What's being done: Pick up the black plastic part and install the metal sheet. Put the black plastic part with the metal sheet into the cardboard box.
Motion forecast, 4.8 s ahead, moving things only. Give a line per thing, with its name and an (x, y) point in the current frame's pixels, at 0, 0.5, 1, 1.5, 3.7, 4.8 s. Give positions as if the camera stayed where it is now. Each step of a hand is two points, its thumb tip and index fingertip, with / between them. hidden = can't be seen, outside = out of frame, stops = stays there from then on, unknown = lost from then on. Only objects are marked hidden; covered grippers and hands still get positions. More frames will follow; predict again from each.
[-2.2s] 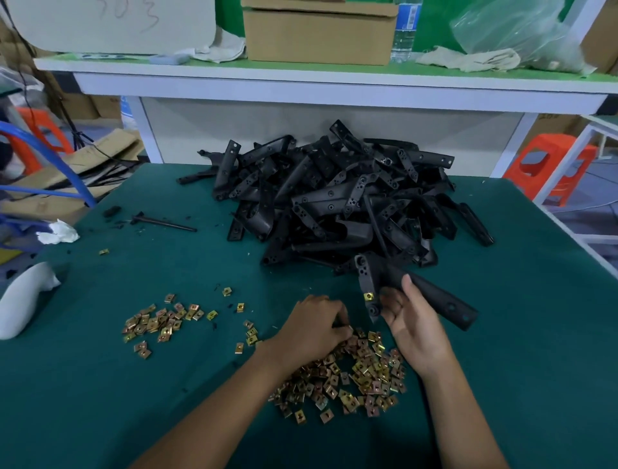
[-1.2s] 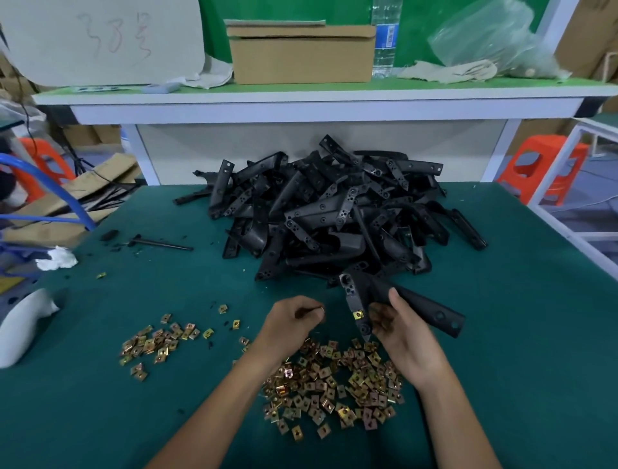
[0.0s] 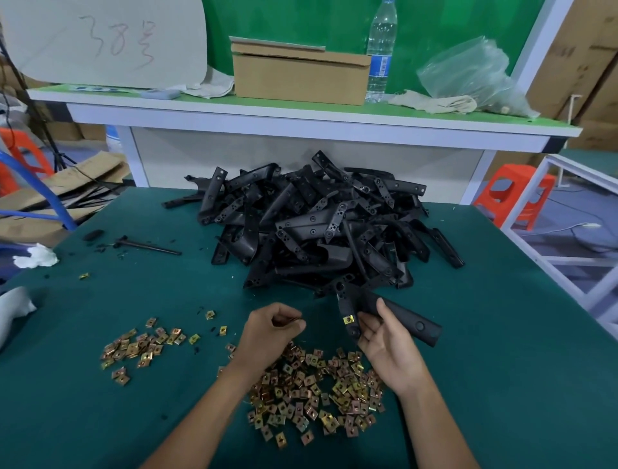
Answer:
left hand: (304, 321)/(302, 317) (306, 318)/(305, 317) (328, 299)/(331, 294) (338, 299)/(338, 294) unknown

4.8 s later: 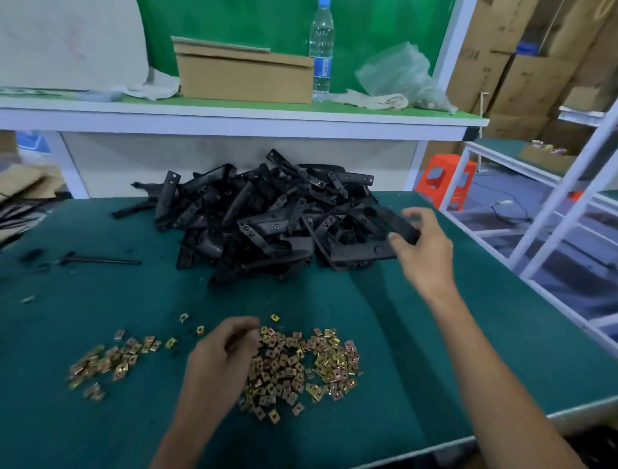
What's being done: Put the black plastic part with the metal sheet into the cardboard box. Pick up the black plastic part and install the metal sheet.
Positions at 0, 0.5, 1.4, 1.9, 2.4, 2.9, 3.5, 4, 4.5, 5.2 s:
black angled plastic part: (388, 230) (315, 293) (369, 290) (367, 296) (359, 303) (353, 310) (355, 310) (355, 310) (354, 310) (359, 309)
left hand: (256, 330)/(261, 322) (291, 303)/(296, 311) (311, 332)/(313, 330) (304, 317)/(296, 321) (285, 306)/(288, 310) (288, 312)/(292, 310) (292, 316)/(296, 321) (275, 318)/(283, 309) (265, 319)/(266, 314) (310, 331)/(316, 327)
right hand: (392, 236)/(398, 216) (376, 308)/(386, 274) (359, 283)/(354, 278) (355, 288)/(346, 285) (346, 293)/(337, 288) (337, 301)/(328, 293) (339, 300)/(330, 293) (339, 300)/(330, 294) (339, 301)/(331, 294) (346, 297)/(337, 291)

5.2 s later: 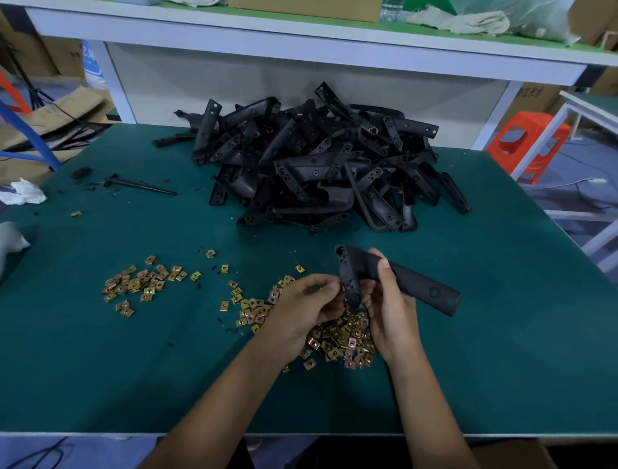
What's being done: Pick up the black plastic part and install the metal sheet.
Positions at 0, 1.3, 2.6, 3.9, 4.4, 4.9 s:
black angled plastic part: (393, 275) (393, 275) (386, 274) (379, 276) (404, 285) hidden
left hand: (334, 289)/(341, 286) (343, 287)/(341, 279) (300, 266)/(296, 260) (329, 268)/(327, 251) (345, 264)/(337, 252) (346, 282)/(345, 272)
right hand: (380, 260)/(371, 251) (374, 264)/(373, 250) (366, 263)/(372, 247) (354, 270)/(354, 254) (392, 277)/(391, 264) outside

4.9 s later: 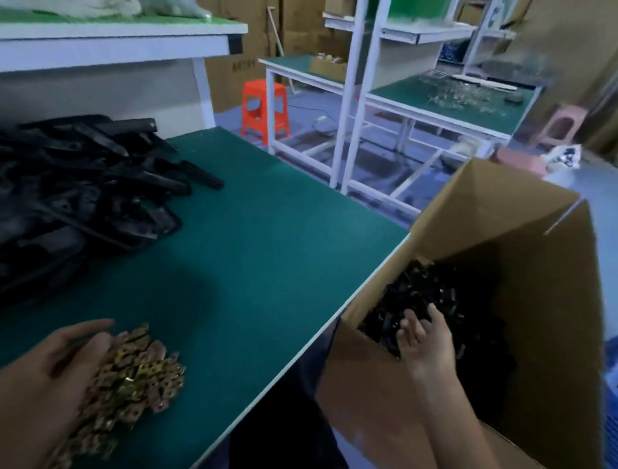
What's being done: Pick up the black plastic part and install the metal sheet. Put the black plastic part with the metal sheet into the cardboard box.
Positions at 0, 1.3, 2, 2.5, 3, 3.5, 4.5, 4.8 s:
black angled plastic part: hidden outside (186, 298) (180, 302) (172, 307) (162, 313) (153, 318) (149, 324)
small brass metal clip: hidden hidden hidden hidden hidden (84, 354) (78, 365) (90, 367)
left hand: (95, 337)/(99, 324) outside outside outside outside (83, 364)/(83, 351) (80, 374)/(74, 359) (85, 373)/(86, 354)
right hand: (430, 306)/(418, 311) (158, 313)/(146, 299) (167, 289)/(157, 277) (158, 296)/(152, 285) (140, 305)/(136, 293) (127, 319)/(126, 298) (118, 326)/(116, 305) (112, 336)/(114, 311)

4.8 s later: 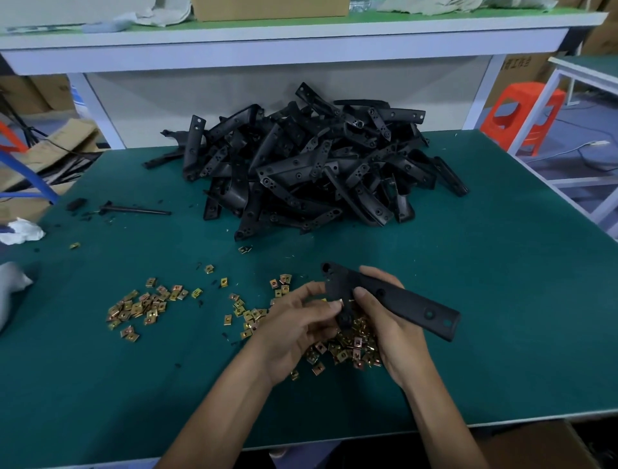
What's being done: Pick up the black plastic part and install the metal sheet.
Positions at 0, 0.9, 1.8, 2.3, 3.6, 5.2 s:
black angled plastic part: (382, 295) (400, 288) (399, 289) (398, 290) (391, 293) (493, 334)
small brass metal clip: (341, 303) (354, 291) (353, 294) (354, 297) (348, 310) (430, 329)
small brass metal clip: hidden hidden hidden (330, 281) (333, 283) (432, 294)
left hand: (341, 306)/(339, 291) (269, 287)/(272, 285) (276, 272)/(276, 266) (315, 274)/(326, 272) (328, 282)/(334, 289) (379, 290)/(380, 297)
right hand: (360, 289)/(364, 269) (381, 281)/(378, 265) (381, 280)/(377, 265) (379, 281)/(373, 265) (368, 285)/(364, 269) (484, 324)/(482, 302)

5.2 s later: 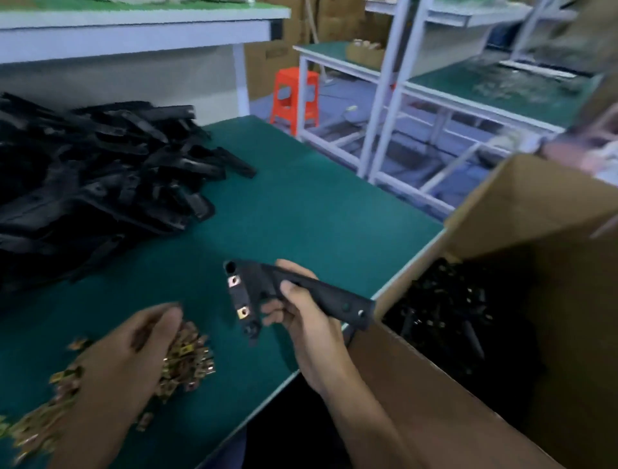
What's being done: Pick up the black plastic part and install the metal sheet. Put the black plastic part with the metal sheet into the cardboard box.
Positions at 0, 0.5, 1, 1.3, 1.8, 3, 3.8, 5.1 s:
black angled plastic part: (89, 258) (89, 258) (89, 258) (87, 259) (108, 390) (199, 297) (192, 305) (186, 307)
left hand: (171, 305)/(185, 308) (166, 339)/(172, 329) (93, 378)/(104, 367) (63, 403)/(76, 391) (155, 387)/(140, 326) (90, 335)/(93, 329) (123, 348)/(131, 334) (160, 338)/(146, 322)
right hand: (281, 284)/(277, 266) (452, 325)/(447, 322) (151, 266)/(154, 254) (97, 249)/(113, 253) (144, 345)/(179, 347) (192, 293)/(181, 292) (190, 315)/(182, 303) (177, 317)/(177, 307)

